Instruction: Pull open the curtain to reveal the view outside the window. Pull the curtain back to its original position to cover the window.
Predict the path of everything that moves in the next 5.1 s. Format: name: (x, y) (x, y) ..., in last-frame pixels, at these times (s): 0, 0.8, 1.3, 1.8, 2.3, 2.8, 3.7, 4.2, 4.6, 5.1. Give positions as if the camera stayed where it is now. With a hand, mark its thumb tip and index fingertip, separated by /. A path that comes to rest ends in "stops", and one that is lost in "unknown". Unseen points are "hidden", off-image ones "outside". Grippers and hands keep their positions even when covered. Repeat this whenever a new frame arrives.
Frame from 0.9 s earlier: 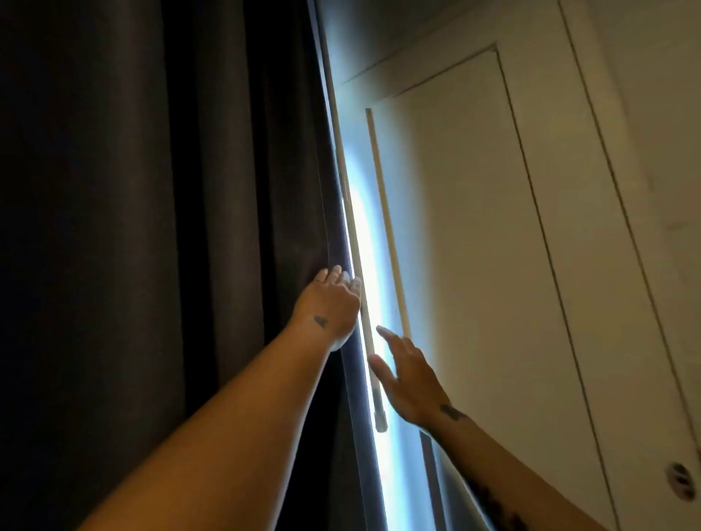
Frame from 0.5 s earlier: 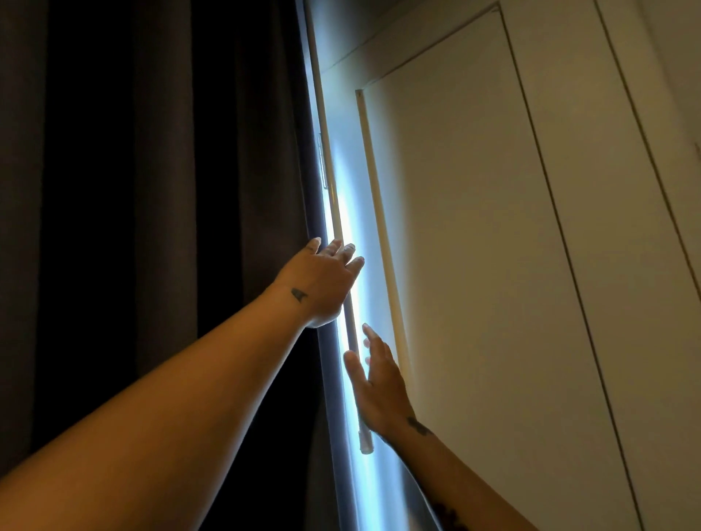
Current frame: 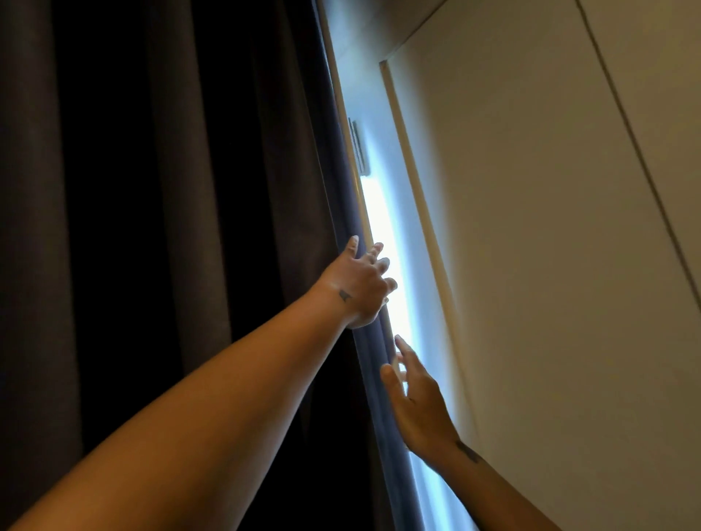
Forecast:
dark gray-purple curtain: (197, 241) (170, 221) (162, 231) outside outside outside hidden hidden hidden hidden
left hand: (390, 290)/(398, 274) (361, 314)/(374, 284) (326, 319)/(307, 297) (231, 321)/(233, 293) (110, 321)/(120, 287) outside unknown
right hand: (381, 360)/(391, 328) (346, 369)/(364, 331) (309, 364)/(328, 324) (175, 425)/(231, 352) (56, 514)/(93, 386) outside unknown

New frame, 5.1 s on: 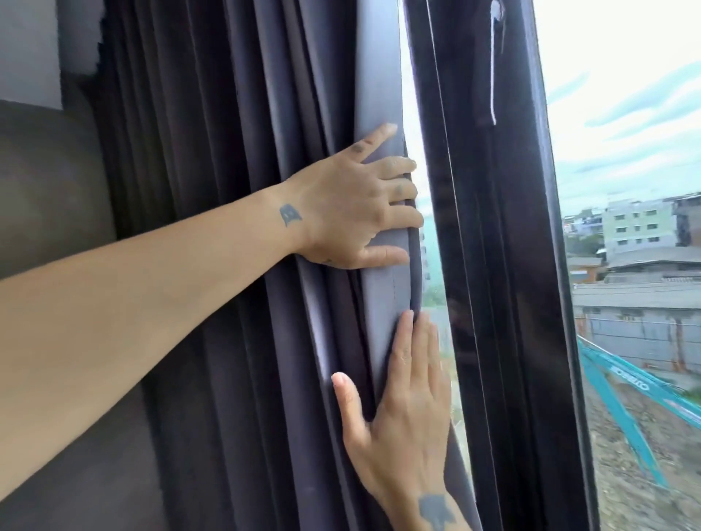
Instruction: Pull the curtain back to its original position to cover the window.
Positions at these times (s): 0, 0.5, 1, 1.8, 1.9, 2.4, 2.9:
dark gray-purple curtain: (285, 274) (239, 275) (178, 282) (144, 268) (145, 273) (144, 272) (130, 273)
left hand: (407, 249)/(408, 209) (321, 258)/(326, 228) (234, 271)/(242, 251) (177, 277)/(188, 255) (173, 278)/(183, 257) (169, 278)/(178, 259) (155, 281)/(162, 263)
right hand: (337, 366)/(405, 308) (293, 331)/(320, 304) (216, 331)/(238, 308) (157, 324)/(172, 309) (157, 324)/(170, 310) (153, 317)/(165, 305) (142, 314)/(156, 304)

